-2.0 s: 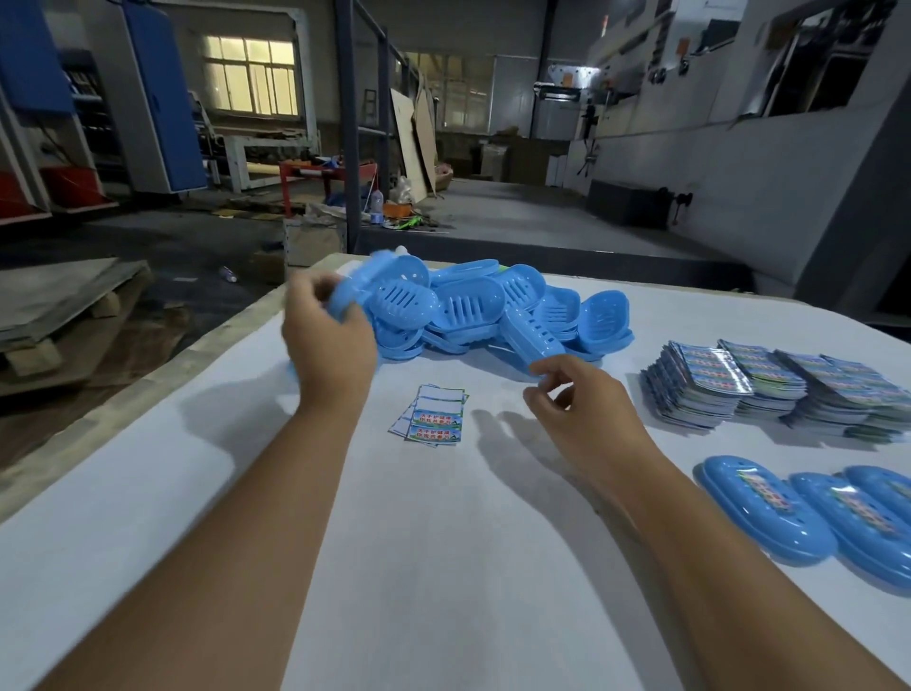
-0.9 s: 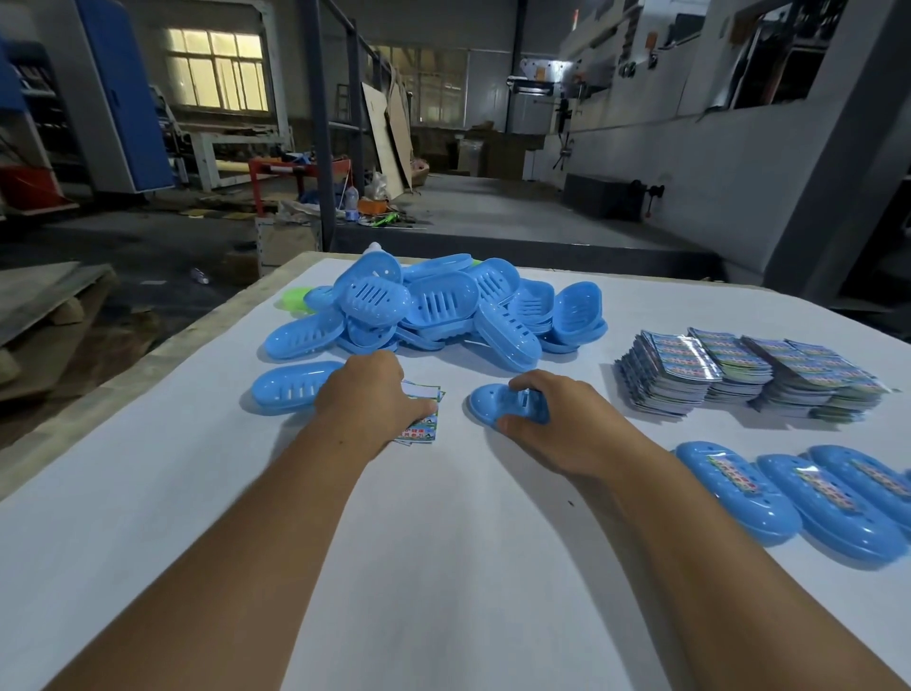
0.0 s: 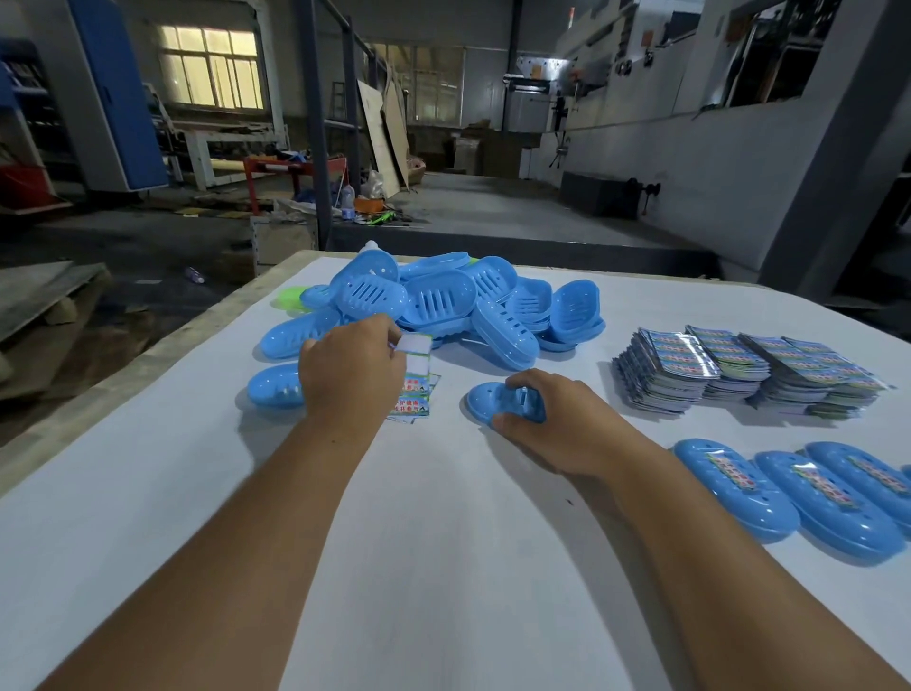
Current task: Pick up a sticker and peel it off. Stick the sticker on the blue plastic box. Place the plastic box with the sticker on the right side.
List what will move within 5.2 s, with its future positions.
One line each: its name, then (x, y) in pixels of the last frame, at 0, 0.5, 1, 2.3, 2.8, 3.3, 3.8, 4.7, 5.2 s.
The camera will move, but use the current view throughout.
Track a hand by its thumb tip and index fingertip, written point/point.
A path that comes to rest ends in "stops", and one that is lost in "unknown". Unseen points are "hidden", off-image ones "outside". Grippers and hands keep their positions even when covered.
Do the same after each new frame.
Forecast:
sticker sheet: (413, 375) (490, 361) (496, 361) (428, 392) (390, 394) stops
left hand: (395, 341)/(394, 334) (466, 346)/(462, 339) (469, 366)/(467, 346) (396, 383)/(393, 363) (503, 372)/(500, 384) (498, 369)/(505, 377) (492, 359)/(494, 370) (502, 387)/(489, 398) (473, 355)/(473, 361)
right hand: (495, 413)/(508, 380) (505, 368)/(507, 352) (509, 366)/(515, 351) (527, 376)/(536, 399) (512, 376)/(526, 396) (499, 371)/(502, 389) (531, 369)/(538, 393) (524, 388)/(553, 410) (492, 410)/(490, 373)

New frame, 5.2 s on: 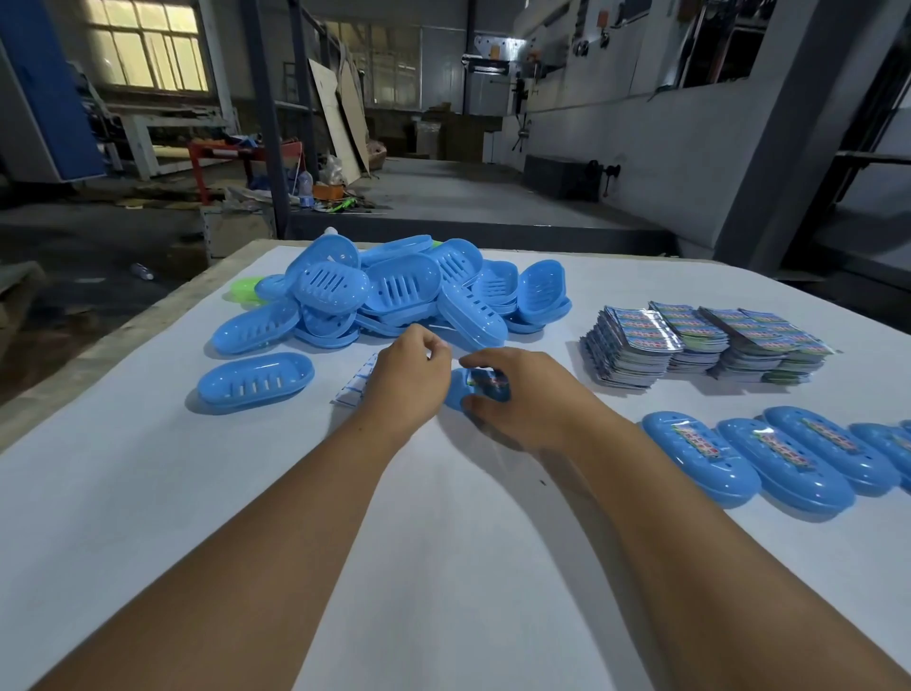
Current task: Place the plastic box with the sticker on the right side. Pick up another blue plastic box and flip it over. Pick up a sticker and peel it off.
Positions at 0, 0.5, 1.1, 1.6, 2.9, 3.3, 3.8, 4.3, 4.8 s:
blue plastic soap box: (478, 389) (626, 459) (660, 453) (688, 448) stops
blue plastic soap box: (255, 380) (255, 380) (255, 380) hidden (479, 392) (481, 403) stops
sticker sheet: (357, 383) (357, 383) (357, 383) (357, 383) (393, 386) (437, 350) (470, 343) stops
small colorful sticker: (484, 380) hidden hidden (682, 436) stops
left hand: (440, 341)/(440, 347) (456, 351)/(450, 356) (354, 348)/(341, 336) (321, 300)/(319, 286) (400, 384)/(360, 355) (434, 344)/(430, 346) (448, 353)/(453, 375) (456, 384)/(464, 387) (467, 381)/(472, 385)
right hand: (462, 396)/(459, 359) (580, 436)/(611, 429) (540, 410)/(521, 386) (498, 388)/(480, 356) (492, 408)/(491, 387) (477, 365)/(481, 343) (501, 359)/(497, 342) (500, 362)/(507, 352) (471, 380)/(478, 404)

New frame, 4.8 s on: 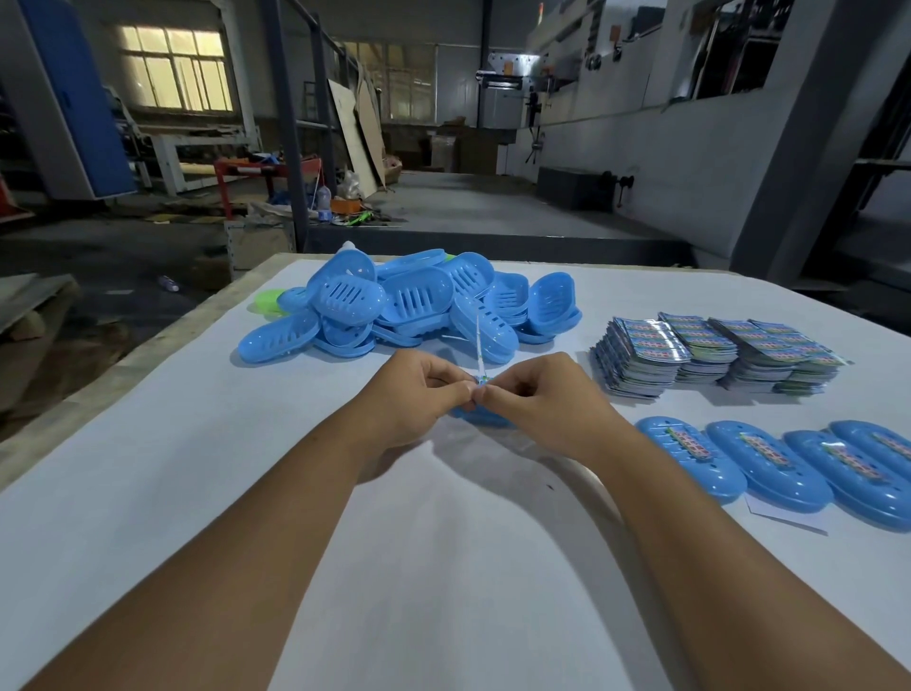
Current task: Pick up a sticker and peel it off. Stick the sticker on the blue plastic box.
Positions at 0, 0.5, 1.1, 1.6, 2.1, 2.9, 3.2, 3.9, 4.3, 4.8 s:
blue plastic soap box: (484, 413) (484, 413) (484, 413) (484, 413) (484, 413) (484, 413) (484, 413) (494, 404) (492, 406) (514, 413)
sticker sheet: (480, 356) (471, 348) (472, 347) (449, 350) (404, 393) (390, 390) stops
small colorful sticker: hidden hidden hidden (498, 380) (488, 381) (484, 367) (492, 373) (491, 386) (493, 388) (525, 397)
left hand: (477, 389)/(482, 393) (481, 384)/(480, 397) (470, 375)/(470, 396) (421, 361)/(412, 381) (382, 378)/(366, 375) (487, 364)/(485, 374) (488, 369)/(483, 381) (479, 378)/(469, 399) (484, 377)/(466, 380) (442, 347)/(440, 363)
right hand: (481, 388)/(488, 411) (478, 385)/(487, 415) (486, 383)/(515, 411) (521, 383)/(532, 404) (511, 384)/(525, 405) (491, 376)/(478, 382) (502, 362)/(501, 377) (503, 377)/(519, 401) (504, 382)/(542, 402) (502, 406)/(504, 382)

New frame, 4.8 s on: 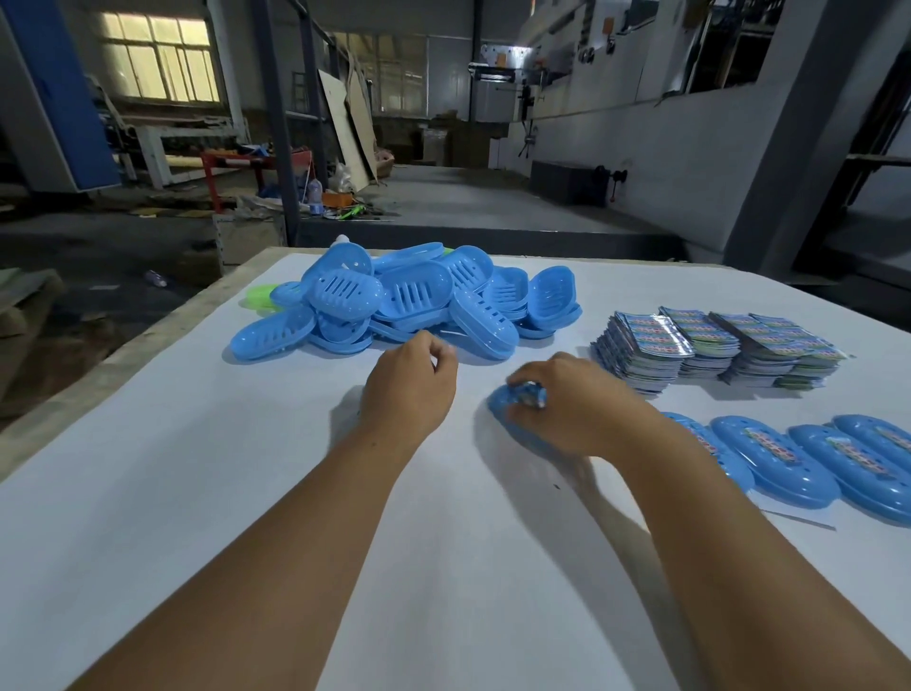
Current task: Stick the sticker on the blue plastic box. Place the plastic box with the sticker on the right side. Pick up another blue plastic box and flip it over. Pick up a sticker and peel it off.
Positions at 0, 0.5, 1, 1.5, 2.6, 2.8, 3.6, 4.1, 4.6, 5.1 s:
blue plastic soap box: (524, 410) (678, 467) hidden hidden (696, 447) stops
blue plastic soap box: (270, 333) (270, 333) (253, 338) (250, 342) (501, 401) (513, 407) (509, 402) (478, 403) stops
sticker sheet: (653, 335) (653, 335) (653, 335) (653, 335) (653, 335) (653, 335) (647, 329) (461, 355) (505, 390) (509, 408)
small colorful sticker: (530, 393) hidden hidden hidden (686, 435) stops
left hand: (442, 342)/(440, 359) (442, 347)/(436, 354) (309, 351)/(284, 323) (291, 340)/(293, 332) (489, 386)/(483, 358) (500, 406)/(498, 373) (504, 400)/(494, 370) (437, 339)/(440, 365) (461, 354)/(465, 374) (482, 361)/(485, 374)
right hand: (506, 403)/(506, 378) (641, 419)/(610, 412) (554, 417)/(546, 406) (523, 402)/(528, 389) (485, 419)/(488, 377) (533, 384)/(525, 352) (647, 345)/(652, 366) (430, 428)/(450, 401) (514, 346)/(540, 346) (480, 358)/(488, 377)

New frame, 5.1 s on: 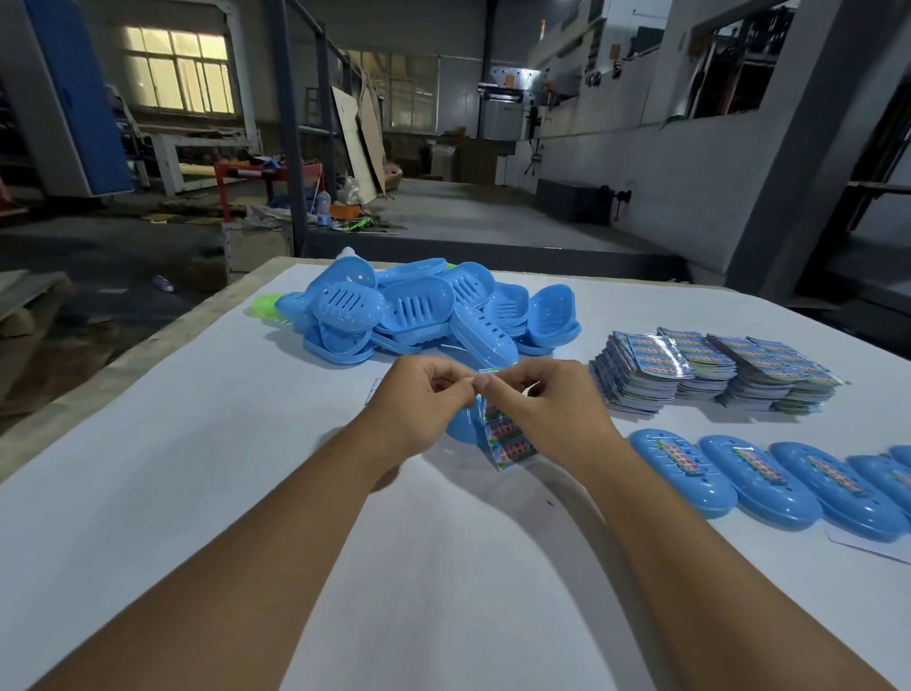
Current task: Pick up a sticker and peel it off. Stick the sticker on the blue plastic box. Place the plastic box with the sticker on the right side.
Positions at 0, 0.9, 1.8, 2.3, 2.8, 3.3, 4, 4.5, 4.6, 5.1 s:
blue plastic soap box: (467, 425) (467, 425) (467, 425) (467, 425) (491, 425) (492, 430) (493, 424) (641, 484) (666, 487) (675, 476)
sticker sheet: (504, 425) (422, 419) (354, 419) stops
small colorful sticker: hidden (510, 382) (493, 383) (493, 377) (489, 404) (491, 408) (503, 413) hidden hidden hidden
left hand: (479, 376)/(482, 389) (403, 357)/(390, 376) (489, 377)/(497, 384) (483, 365)/(482, 376) (480, 389)/(462, 417) (483, 402)/(465, 417) (446, 362)/(439, 383) (453, 373)/(441, 384) stops
right hand: (477, 373)/(485, 392) (527, 371)/(533, 395) (499, 379)/(514, 400) (502, 366)/(511, 392) (499, 390)/(528, 424) (495, 400)/(519, 420) (479, 427)/(477, 389) (605, 447)/(611, 437) (638, 436)/(616, 426) (552, 410)/(546, 397)

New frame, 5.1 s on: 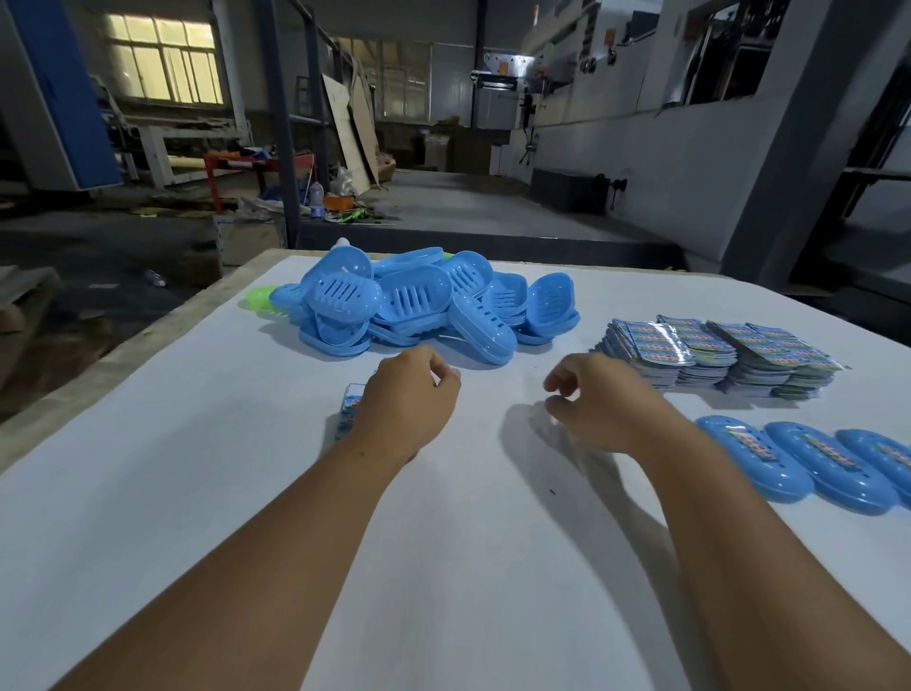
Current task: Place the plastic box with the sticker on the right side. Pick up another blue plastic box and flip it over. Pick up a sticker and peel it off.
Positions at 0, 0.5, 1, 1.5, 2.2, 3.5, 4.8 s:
blue plastic soap box: (481, 329) (477, 327) (476, 338) (483, 405) (503, 411) stops
sticker sheet: (350, 410) (357, 414) (363, 416) (368, 419) (464, 376) (480, 391) (378, 374)
left hand: (448, 364)/(441, 375) (426, 355)/(418, 361) (414, 353)/(417, 343) (387, 404)/(343, 371) (466, 363)/(463, 366) (452, 376)/(457, 393) (487, 364)/(493, 378)
right hand: (552, 399)/(546, 386) (477, 325)/(520, 302) (489, 363)/(503, 334) (485, 418)/(509, 388) (470, 370)/(480, 355) (500, 369)/(507, 396) (494, 371)/(509, 391)

